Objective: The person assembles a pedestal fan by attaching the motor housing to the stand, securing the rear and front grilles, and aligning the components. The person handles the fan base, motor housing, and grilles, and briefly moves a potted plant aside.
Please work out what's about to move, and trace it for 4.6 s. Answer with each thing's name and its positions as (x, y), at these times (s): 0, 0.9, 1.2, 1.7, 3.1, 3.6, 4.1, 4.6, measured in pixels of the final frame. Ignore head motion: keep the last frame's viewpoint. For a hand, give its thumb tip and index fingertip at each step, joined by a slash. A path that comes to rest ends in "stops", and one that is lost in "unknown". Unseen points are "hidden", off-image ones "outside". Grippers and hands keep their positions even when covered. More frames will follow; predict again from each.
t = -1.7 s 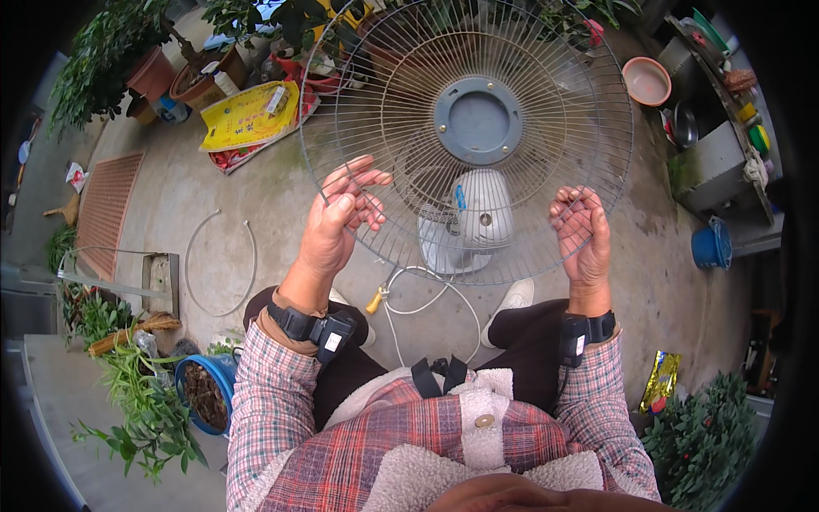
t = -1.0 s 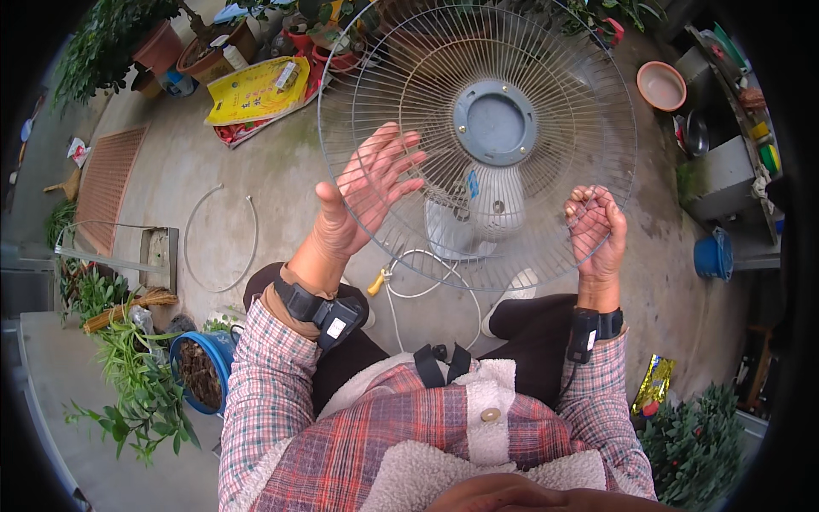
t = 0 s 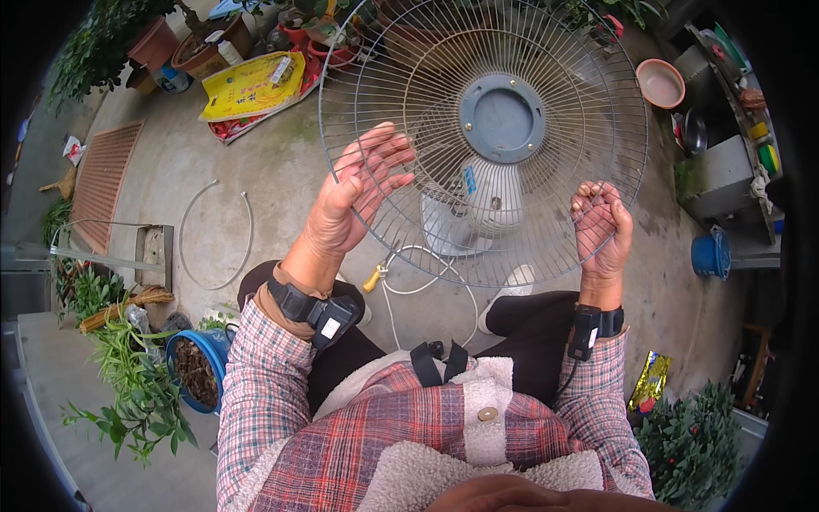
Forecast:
round wire front fan grille with blue-grey hub: (502, 118) (498, 116) (497, 116) (496, 116) (496, 114) (500, 109) (496, 128) (480, 114)
left hand: (360, 180)/(393, 126) (350, 172)/(379, 126) (344, 173)/(376, 125) (346, 173)/(374, 125) (351, 170)/(379, 126) (370, 147)/(371, 125) (354, 140)/(366, 129) (313, 130)/(338, 131)
right hand: (619, 200)/(601, 186) (613, 202)/(598, 186) (607, 200)/(592, 185) (607, 198)/(592, 184) (610, 198)/(591, 185) (608, 193)/(598, 180) (620, 195)/(613, 177) (603, 197)/(628, 184)

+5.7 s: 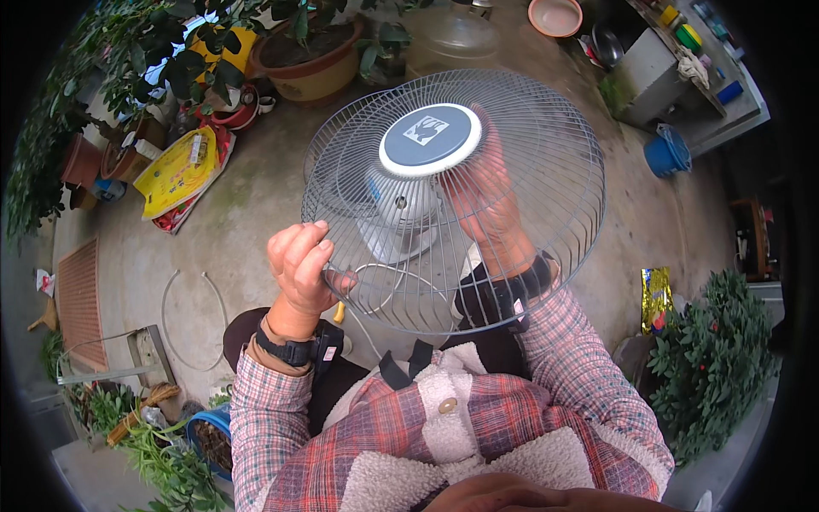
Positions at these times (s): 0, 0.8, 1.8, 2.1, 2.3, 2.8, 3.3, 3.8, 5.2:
round wire front fan grille with blue-grey hub: (433, 143) (440, 145) (362, 115) (363, 112) (375, 106) (569, 214) (543, 264) (550, 248) (550, 248)
left hand: (359, 274)/(329, 243) (372, 281)/(343, 251) (227, 207)/(251, 199) (225, 205)/(254, 201) (224, 202)/(261, 186) (257, 206)/(290, 195) (311, 252)/(336, 251) (284, 247)/(319, 226) (353, 245)/(366, 250)
right hand: (472, 157)/(475, 110) (474, 155)/(476, 110) (483, 146)/(500, 117) (478, 141)/(462, 137) (492, 135)/(474, 137) (573, 269)/(571, 269) (533, 306)/(532, 311) (595, 212)/(570, 187) (349, 256)/(339, 263)

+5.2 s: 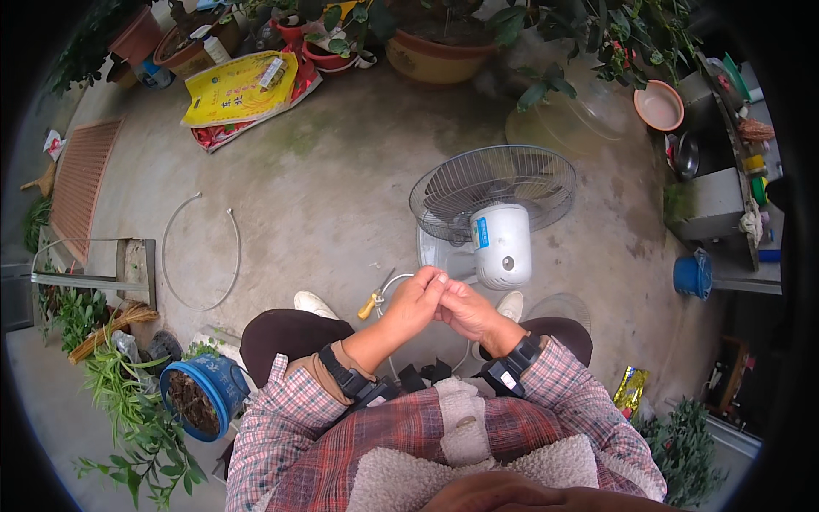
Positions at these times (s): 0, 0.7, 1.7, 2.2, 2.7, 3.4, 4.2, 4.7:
left hand: (440, 277)/(445, 283) (445, 273)/(452, 279) (456, 289)/(455, 276) (437, 375)/(463, 359) (436, 347)/(458, 321) (406, 361)/(412, 332) (426, 289)/(409, 266) (394, 324)/(398, 290)
right hand: (433, 287)/(416, 287) (439, 286)/(419, 287) (445, 292)/(428, 291) (440, 355)/(424, 351) (443, 337)/(429, 333) (441, 292)/(427, 290) (456, 291)/(447, 284) (425, 343)/(413, 327)

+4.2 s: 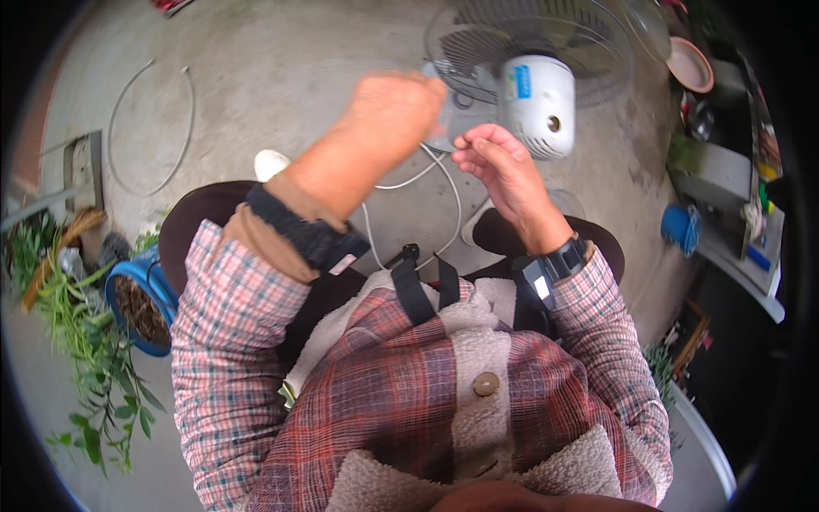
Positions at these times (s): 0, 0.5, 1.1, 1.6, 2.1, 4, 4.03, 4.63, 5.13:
white fan body with rear grille and base: (536, 101) (536, 101) (536, 101) (532, 99) (512, 59) (498, 76) (501, 76) (507, 67) (513, 64)
left hand: (438, 137)/(419, 104) (386, 182)/(395, 139) (398, 183)/(398, 150) (542, 105)/(499, 88) (525, 65)/(479, 41) (497, 89)/(456, 55) (501, 90)/(458, 57) (500, 74)/(460, 57) (494, 75)/(469, 57)
right hand: (478, 144)/(466, 135) (427, 208)/(414, 186) (457, 181)/(447, 165) (566, 98)/(535, 95) (555, 55)/(514, 55) (527, 86)/(501, 80) (531, 87)/(504, 81) (538, 75)/(509, 72) (538, 72)/(510, 70)

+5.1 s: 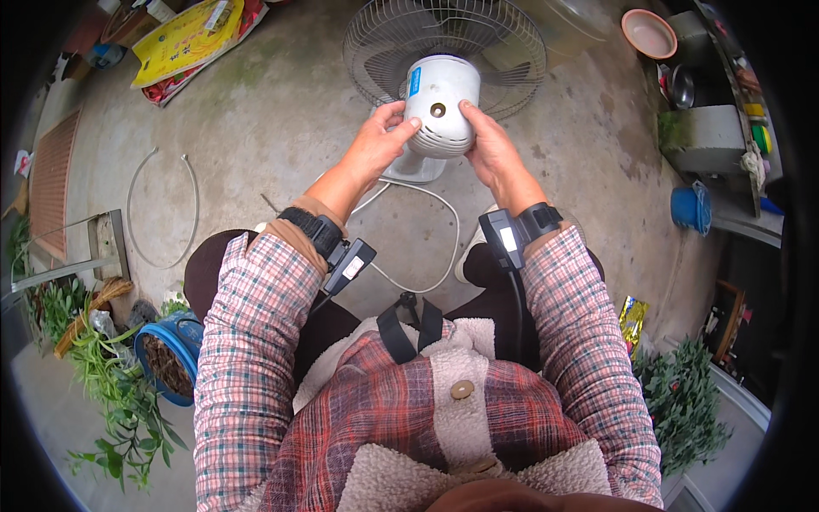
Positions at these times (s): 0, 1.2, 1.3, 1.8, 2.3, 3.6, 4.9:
white fan body with rear grille and base: (442, 100) (439, 100) (439, 101) (446, 103) (447, 103) (446, 103) (415, 64)
left hand: (420, 118)/(404, 106) (417, 113)/(403, 111) (414, 115)/(404, 113) (395, 105)/(398, 110) (413, 106)/(422, 107) (422, 94)/(429, 100) (430, 70)/(390, 57)
right hand: (464, 99)/(446, 106) (467, 97)/(444, 109) (469, 97)/(445, 108) (480, 98)/(451, 106) (493, 95)/(456, 104) (500, 91)/(457, 101) (395, 125)/(409, 109)

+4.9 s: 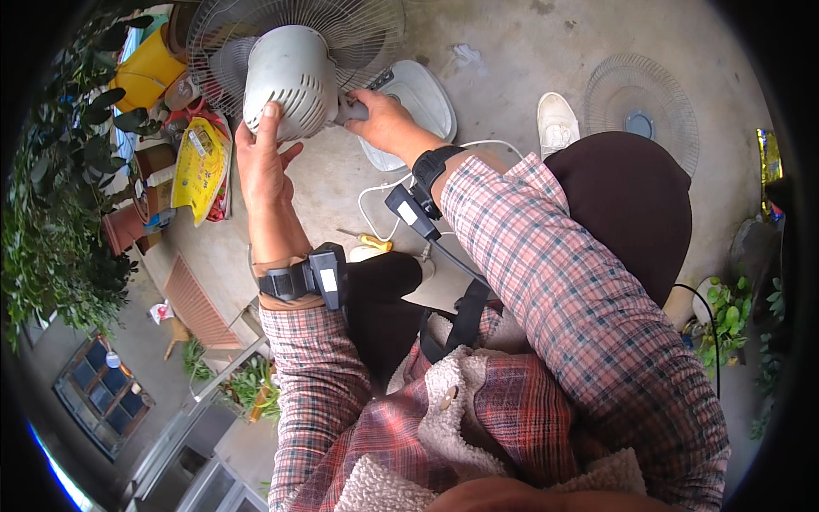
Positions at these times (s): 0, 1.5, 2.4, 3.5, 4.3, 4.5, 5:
white fan body with rear grille and base: (292, 82) (280, 82) (334, 121) (327, 131) (334, 123) stops
left hand: (272, 103)/(264, 108) (248, 113)/(252, 117) (309, 182)/(298, 159) (433, 219)/(434, 215) (261, 219)/(264, 209) (267, 214)/(274, 201) (308, 219)/(318, 207)
right hand: (348, 125)/(352, 96) (343, 125)/(340, 96) (318, 107)/(362, 90) (310, 137)/(344, 111) (327, 280)/(323, 276) (346, 258)/(352, 263) (382, 254)/(396, 251)

